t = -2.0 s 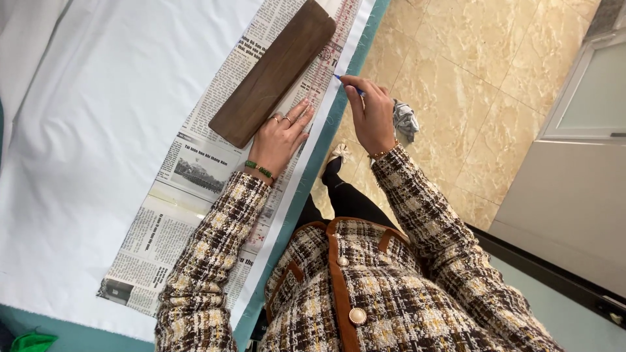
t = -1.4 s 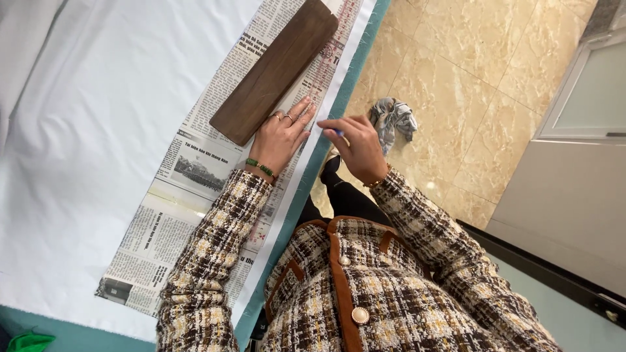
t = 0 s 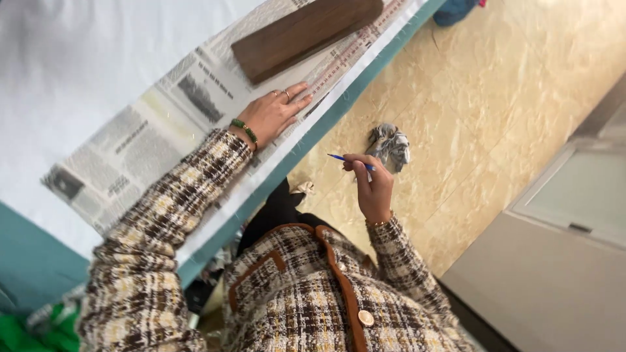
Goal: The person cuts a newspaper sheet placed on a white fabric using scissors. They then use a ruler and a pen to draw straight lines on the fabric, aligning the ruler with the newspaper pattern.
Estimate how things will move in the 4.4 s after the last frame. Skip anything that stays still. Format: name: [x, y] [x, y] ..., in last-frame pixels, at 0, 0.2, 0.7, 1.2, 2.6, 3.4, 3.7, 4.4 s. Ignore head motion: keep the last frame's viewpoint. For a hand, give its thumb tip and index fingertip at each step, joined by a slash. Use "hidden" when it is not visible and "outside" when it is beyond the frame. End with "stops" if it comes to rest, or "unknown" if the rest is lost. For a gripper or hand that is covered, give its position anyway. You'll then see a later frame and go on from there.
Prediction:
blue pen: [351, 161] [348, 180] [332, 170] [323, 119] [366, 196] [452, 119] [465, 78] [439, 44]
clear ruler with red markings: [311, 90] [305, 99] [298, 109] [295, 109] [312, 93] [299, 108] stops
left hand: [294, 119]/[313, 97] [288, 126]/[303, 105] [283, 134]/[301, 111] [276, 151]/[300, 111] [304, 119]/[304, 120] [319, 114]/[298, 119] [323, 110]/[303, 121] [322, 112]/[298, 116]
right hand: [357, 160]/[344, 155] [355, 179]/[343, 175] [337, 170]/[328, 163] [324, 124]/[323, 111] [374, 198]/[360, 192] [461, 116]/[446, 116] [471, 74]/[454, 80] [444, 46]/[427, 50]

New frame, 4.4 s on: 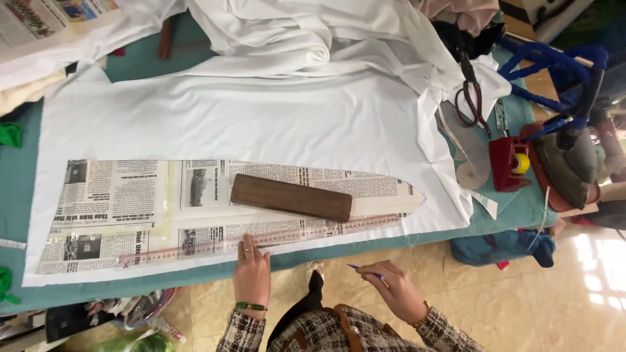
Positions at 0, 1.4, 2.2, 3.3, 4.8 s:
blue pen: [367, 272] [235, 246] outside [206, 276] [222, 265]
clear ruler with red markings: [258, 240] [265, 232] [258, 234] [235, 237] [227, 240]
left hand: [270, 252]/[253, 241] [236, 243]/[248, 239] [235, 239]/[256, 239] [210, 244]/[234, 243] [196, 250]/[226, 244]
right hand: [367, 276]/[358, 269] [230, 248]/[225, 245] outside [205, 280]/[210, 267] [217, 268]/[227, 256]

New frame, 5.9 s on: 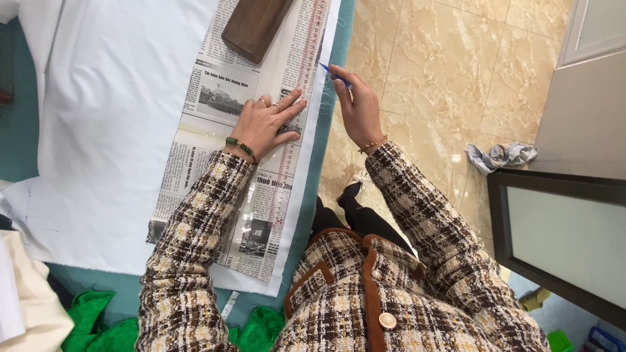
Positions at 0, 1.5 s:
right hand: [337, 81]/[328, 66] [331, 86]/[322, 78]

